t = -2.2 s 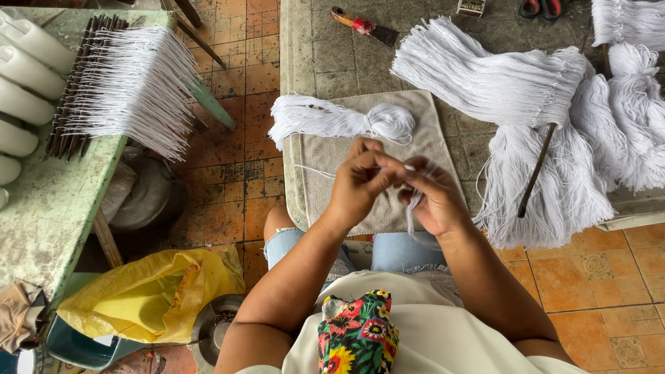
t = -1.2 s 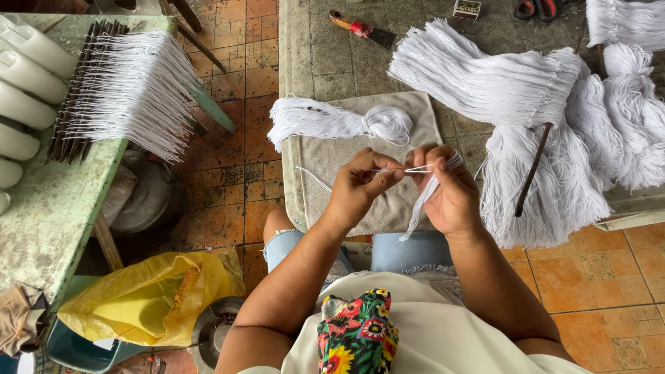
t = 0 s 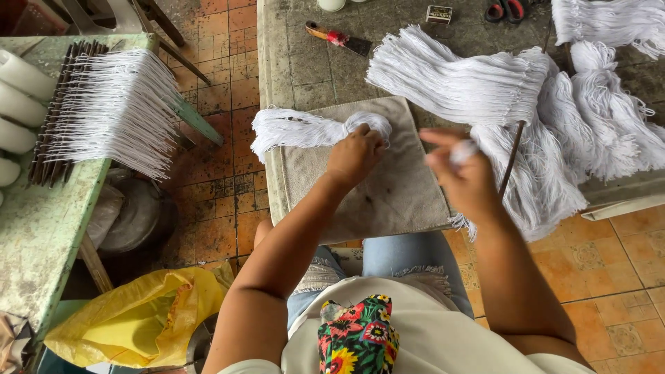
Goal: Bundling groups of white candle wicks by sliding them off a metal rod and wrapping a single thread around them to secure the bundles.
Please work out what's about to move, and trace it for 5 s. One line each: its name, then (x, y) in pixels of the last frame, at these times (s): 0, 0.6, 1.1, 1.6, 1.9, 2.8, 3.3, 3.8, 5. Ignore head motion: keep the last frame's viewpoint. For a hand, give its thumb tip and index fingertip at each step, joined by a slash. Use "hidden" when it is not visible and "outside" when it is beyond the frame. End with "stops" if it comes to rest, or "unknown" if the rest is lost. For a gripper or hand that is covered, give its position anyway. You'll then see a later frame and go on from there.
bunch of looped white wicks: (462, 156) (419, 157) (486, 150) (495, 186) (505, 194) (521, 194) (491, 168) (426, 182) (421, 188)
single white wick strand: hidden (376, 134) (387, 149) (399, 165) (402, 182) (414, 182) (380, 168) (341, 177) (383, 180)
left hand: (381, 149)/(376, 148) (355, 133)/(354, 115) (374, 138)/(377, 117) (332, 164)/(331, 169) (301, 163)/(300, 162) (334, 185)/(328, 183) (302, 158)/(297, 158) (384, 184)/(382, 180) (380, 183)/(378, 182)
right hand: (434, 159)/(429, 138) (395, 135)/(392, 137) (466, 158)/(453, 160) (483, 152)/(476, 152) (503, 161)/(500, 165) (524, 166)/(525, 165) (453, 168)/(459, 166) (388, 177)/(387, 175) (391, 178)/(391, 175)

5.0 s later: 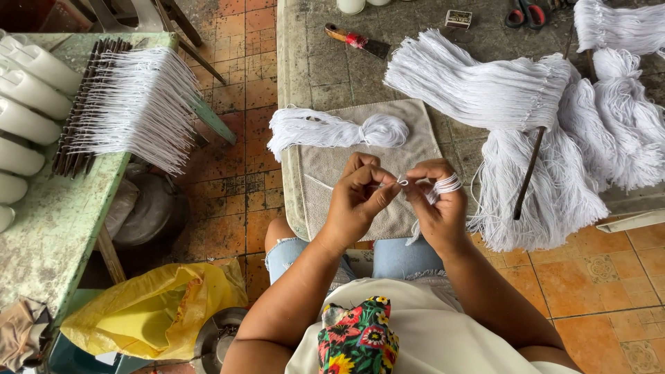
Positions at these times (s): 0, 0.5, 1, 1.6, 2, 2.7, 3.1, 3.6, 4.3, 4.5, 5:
bunch of looped white wicks: (439, 191) (427, 200) (480, 167) (462, 119) (477, 171) (470, 167) (450, 164) (472, 179) (614, 157) (528, 149) (534, 196)
single white wick strand: (400, 182) (406, 182) (434, 200) hidden hidden hidden hidden hidden hidden hidden hidden
single white wick strand: hidden hidden hidden hidden hidden (410, 128) (415, 126) (437, 131) (472, 138) (448, 161) (421, 172)
left hand: (398, 185)/(396, 184) (398, 183)/(399, 181) (418, 210)/(423, 215) (373, 129)/(376, 123) (369, 140)/(373, 129) (369, 139)/(372, 126) (369, 141)/(372, 125) (370, 142)/(373, 126) (365, 138)/(367, 120) (401, 136)/(399, 116) (341, 165)/(337, 169)
right hand: (408, 180)/(409, 178) (440, 177)/(433, 189) (454, 172)/(478, 103) (432, 126)/(433, 120) (411, 136)/(412, 134) (416, 130)/(419, 127) (433, 123)/(436, 119) (408, 138)/(411, 136) outside (497, 155)/(493, 155) (523, 165)/(523, 166)

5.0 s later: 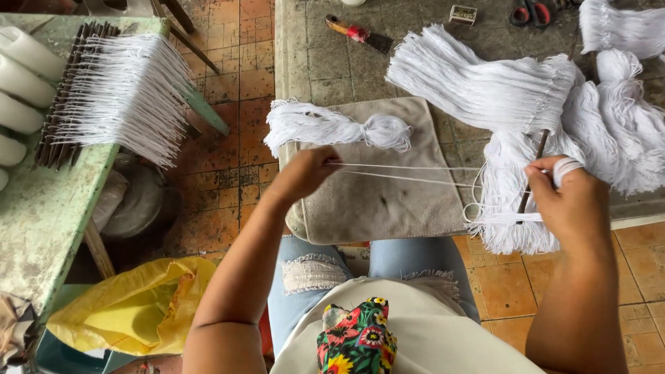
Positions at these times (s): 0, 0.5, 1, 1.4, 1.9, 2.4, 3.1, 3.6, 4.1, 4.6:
bunch of looped white wicks: (540, 203) (548, 188) (549, 187) (568, 222) (479, 201) (462, 202) (451, 187) (454, 191) (418, 214) (427, 181)
single white wick strand: (426, 175) (424, 189) (422, 190) (451, 172) (381, 192) (384, 191) (395, 182) (407, 182) (387, 192) hidden
left hand: (343, 165)/(339, 169) (338, 160)/(341, 153) (340, 176)/(335, 176) (331, 172)/(327, 170) (367, 178)/(375, 170) (406, 194)/(404, 191) (403, 183)/(405, 176) (406, 186)/(403, 183) (414, 189)/(414, 184) (385, 156)/(386, 155)
right hand: (531, 171)/(530, 172) (529, 177)/(527, 180) (524, 178)/(522, 183) (618, 190)/(628, 159) (448, 185)/(457, 181) (413, 191)/(435, 159) (416, 187)/(416, 186) (419, 186)/(419, 184) (402, 235)/(402, 234) unknown

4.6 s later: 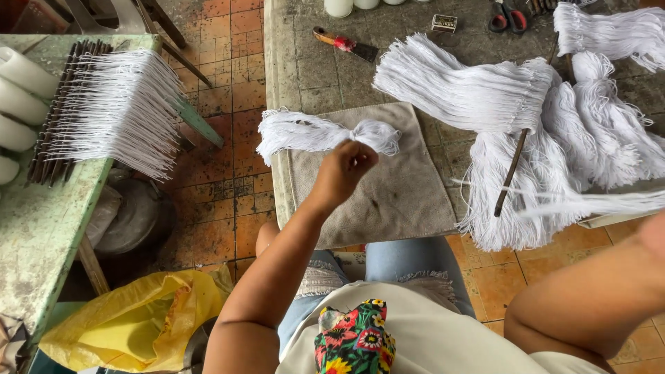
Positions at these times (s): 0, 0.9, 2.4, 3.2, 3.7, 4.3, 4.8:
bunch of looped white wicks: (415, 182) (425, 146) (552, 183) (529, 210) (554, 217) (425, 216) (393, 230)
single white wick strand: hidden (394, 149) (415, 205) (414, 204) (439, 166) (363, 191) (353, 196)
left hand: (374, 160)/(375, 159) (360, 152)/(362, 137) (306, 171)/(303, 172) (333, 188)/(328, 187) (298, 172)/(295, 167) (400, 196)/(400, 183) (400, 206)/(404, 202)

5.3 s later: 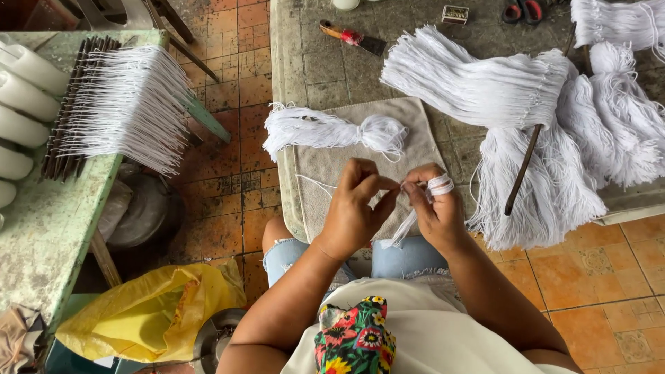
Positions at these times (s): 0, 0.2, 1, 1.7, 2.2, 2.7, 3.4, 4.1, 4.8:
bunch of looped white wicks: (426, 199) (429, 201) (409, 219) (435, 151) (427, 145) (558, 212) (528, 194) (532, 188) (559, 218)
single white wick strand: (379, 188) (395, 183) (373, 208) hidden hidden hidden hidden hidden hidden
single white wick strand: hidden hidden hidden hidden (394, 150) (474, 198) (412, 188) (414, 193) (427, 177)
left hand: (396, 188)/(395, 184) (394, 188)/(392, 185) (405, 196)/(403, 195) (376, 195)/(384, 194) (361, 149)/(375, 122) (356, 149)/(372, 122) (328, 175)/(325, 181) (328, 167)/(322, 169) (312, 175)/(308, 172)
right hand: (405, 185)/(404, 186) (407, 185)/(408, 181) (382, 248)/(383, 223) (412, 159)/(415, 153) (408, 153)/(408, 152) (579, 165)/(584, 162) (507, 183)/(507, 186) (506, 183)/(507, 189) (572, 192)/(579, 159)

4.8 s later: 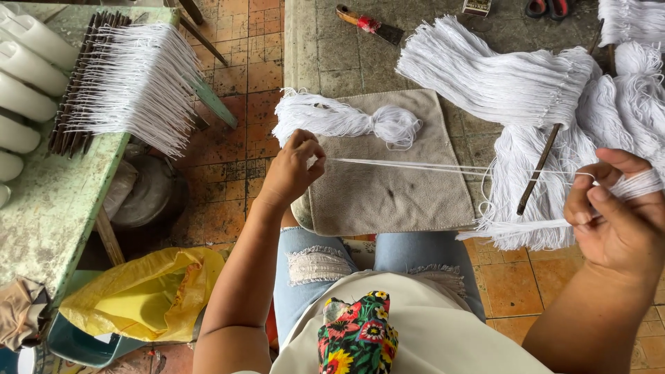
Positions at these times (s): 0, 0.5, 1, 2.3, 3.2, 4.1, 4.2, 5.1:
bunch of looped white wicks: (577, 216) (466, 190) (456, 198) (447, 191) (520, 222) (448, 164) (477, 179) (514, 188)
single white wick strand: (442, 168) (375, 179) (398, 177) (415, 176) (483, 203) hidden hidden hidden
single white wick strand: hidden hidden hidden hidden hidden (405, 134) (434, 131) (430, 174)
left hand: (323, 160)/(319, 157) (403, 164)/(412, 152) (424, 181)/(422, 175) (417, 182)/(414, 176) (415, 207)/(419, 206) (363, 134)/(381, 99) (363, 134)/(380, 98) (380, 166)/(377, 169)
right hand: (593, 190)/(603, 157) (427, 182)/(436, 152) (441, 172)/(443, 158) (432, 175)/(430, 176) (649, 219)/outside (432, 138)/(432, 134) (486, 131)/(485, 127) (494, 172)/(494, 171)

